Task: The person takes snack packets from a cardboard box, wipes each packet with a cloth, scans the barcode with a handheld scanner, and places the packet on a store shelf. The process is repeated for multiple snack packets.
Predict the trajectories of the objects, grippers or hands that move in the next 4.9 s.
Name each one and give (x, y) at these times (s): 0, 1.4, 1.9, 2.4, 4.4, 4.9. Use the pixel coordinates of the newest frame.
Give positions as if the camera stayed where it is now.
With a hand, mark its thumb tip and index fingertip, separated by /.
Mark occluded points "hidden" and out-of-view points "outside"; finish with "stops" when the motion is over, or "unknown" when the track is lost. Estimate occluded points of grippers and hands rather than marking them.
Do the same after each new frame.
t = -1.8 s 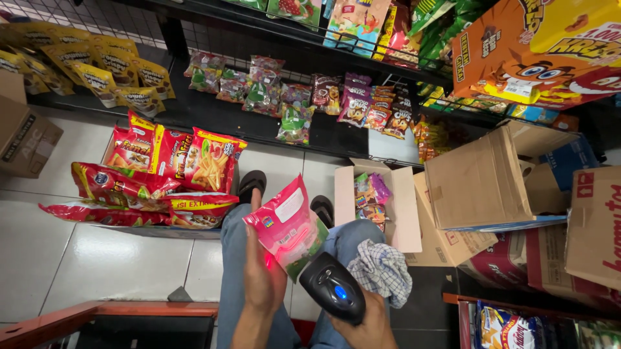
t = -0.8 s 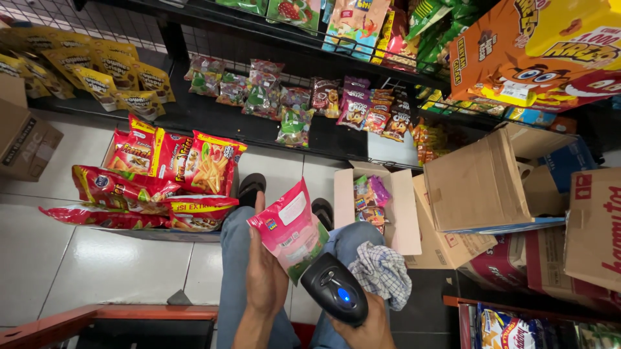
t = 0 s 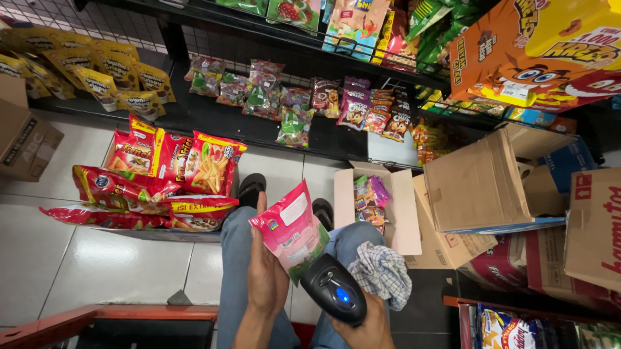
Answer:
pink strawberry snack packet: (291, 232) (238, 269) (267, 256) (321, 243) outside outside
black handheld barcode scanner: (335, 290) hidden (234, 293) (253, 310) stops
left hand: (254, 224)/(263, 195) (224, 244)/(253, 232) (263, 225)/(293, 218) (360, 214)/(363, 215) outside (307, 0)/outside
right hand: (332, 315)/(335, 287) (260, 336)/(251, 300) (303, 319)/(298, 300) (356, 255)/(349, 236) unknown

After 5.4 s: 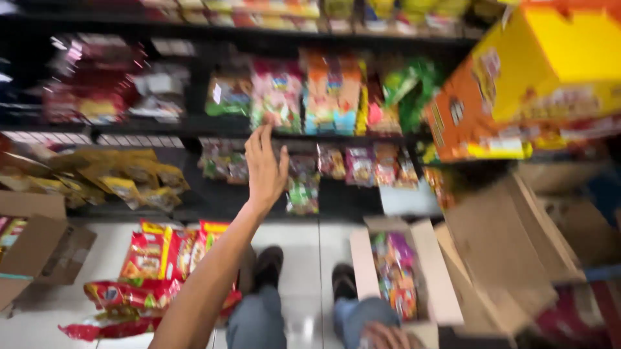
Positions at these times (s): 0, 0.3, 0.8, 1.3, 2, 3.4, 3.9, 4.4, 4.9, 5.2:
checkered cloth: outside outside outside outside outside (386, 346) (306, 320) (302, 335) outside outside
brown chocolate snack packet: hidden hidden hidden hidden (399, 285) (281, 343) outside outside outside (259, 330)
left hand: (283, 148)/(267, 122) (325, 266)/(323, 257) (325, 287)/(322, 285) (329, 288)/(322, 287) (374, 263)/(363, 231) (238, 341)/(258, 316) outside outside/(284, 335) outside/(224, 320) outside/(229, 318)
right hand: outside/(363, 345) outside/(348, 332) (439, 258)/(430, 257) (396, 256)/(395, 253) (432, 276)/(432, 264) outside/(388, 334) (300, 339)/(305, 298) outside/(292, 318) outside outside

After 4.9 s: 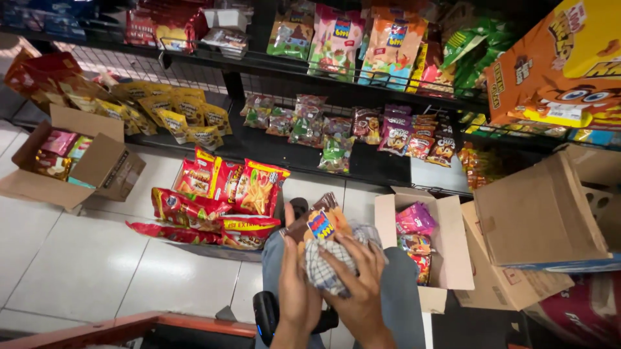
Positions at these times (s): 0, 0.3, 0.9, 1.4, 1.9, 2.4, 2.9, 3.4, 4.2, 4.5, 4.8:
checkered cloth: (335, 262) (337, 247) (366, 258) (352, 235) (383, 270) (360, 293) (351, 241) (354, 284) (354, 280) (374, 229) (378, 274)
brown chocolate snack packet: (320, 238) (332, 221) (323, 246) (337, 267) (332, 246) (326, 251) (352, 296) (322, 247) (330, 245) (350, 274) (327, 258)
left hand: (286, 238)/(300, 210) (300, 240)/(306, 210) (287, 237)/(291, 207) (313, 255)/(308, 222) (280, 244)/(280, 213) (305, 242)/(319, 223) (330, 253)/(346, 230) (283, 234)/(289, 206) (294, 239)/(305, 208) (317, 250)/(331, 218) (286, 237)/(296, 206)
right hand: (317, 285)/(324, 250) (317, 263)/(319, 228) (363, 275)/(366, 236) (359, 239)/(356, 197) (404, 262)/(389, 246) (362, 318)/(340, 282) (345, 254)/(367, 205) (345, 323)/(326, 289) (344, 321)/(333, 287) (370, 251)/(375, 218) (383, 298)/(379, 264)

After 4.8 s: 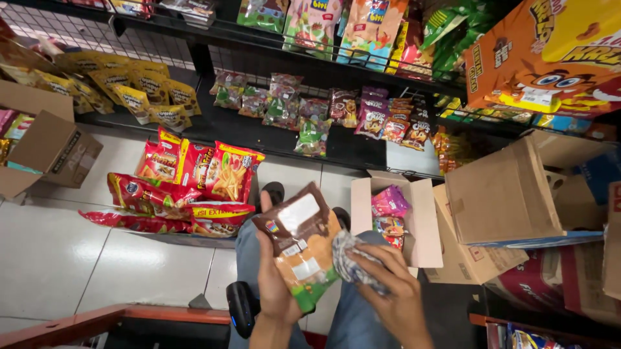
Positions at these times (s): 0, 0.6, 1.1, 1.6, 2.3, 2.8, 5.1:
black handheld barcode scanner: (244, 308) (244, 308) (255, 305) (288, 297) (253, 295) (255, 289) (255, 289)
checkered cloth: (355, 262) (376, 286) (382, 286) stops
brown chocolate snack packet: (303, 247) (265, 237) (232, 229) (241, 232) (191, 238) (294, 240) (267, 10)
left hand: (258, 228)/(268, 194) (209, 233)/(216, 196) (174, 235)/(177, 196) (186, 239)/(191, 201) (116, 267)/(108, 228) (251, 250)/(240, 207) (266, 11)/outside
right hand: (360, 283)/(355, 249) (335, 315)/(329, 269) (285, 328)/(290, 299) (312, 325)/(309, 307) (275, 317)/(270, 275) (308, 261)/(308, 229) unknown

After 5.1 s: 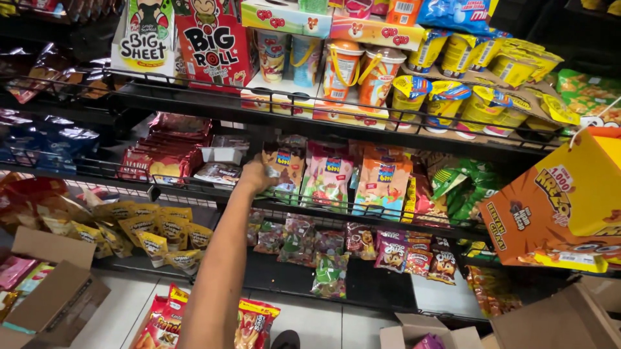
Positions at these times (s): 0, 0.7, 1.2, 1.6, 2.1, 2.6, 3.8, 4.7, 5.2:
left hand: (279, 182)/(262, 158) (282, 193)/(272, 155) (335, 267)/(331, 239) outside outside outside outside outside outside

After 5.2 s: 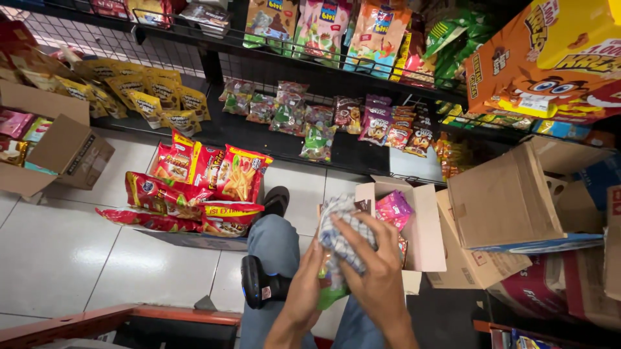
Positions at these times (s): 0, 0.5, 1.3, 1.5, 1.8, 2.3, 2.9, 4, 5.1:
checkered cloth: (344, 233) (338, 240) (323, 270) (339, 260) (341, 257) (343, 222) (329, 223) (358, 276) (323, 259)
brown chocolate snack packet: (335, 257) (332, 250) (298, 233) (285, 229) (277, 228) (328, 256) hidden (314, 228) (306, 236)
left hand: (315, 245)/(331, 226) (305, 242)/(325, 227) (258, 224)/(296, 207) (249, 226)/(279, 204) (239, 228)/(269, 202) (316, 254)/(333, 226) (313, 259)/(329, 237) (292, 232)/(294, 213) (273, 235)/(313, 222)
right hand: (341, 258)/(339, 217) (336, 267)/(331, 224) (322, 303)/(303, 273) (335, 291)/(318, 260) (339, 284)/(321, 257) (334, 241)/(343, 200) (329, 245)/(337, 200) (377, 261)/(375, 235) (315, 288)/(300, 253)

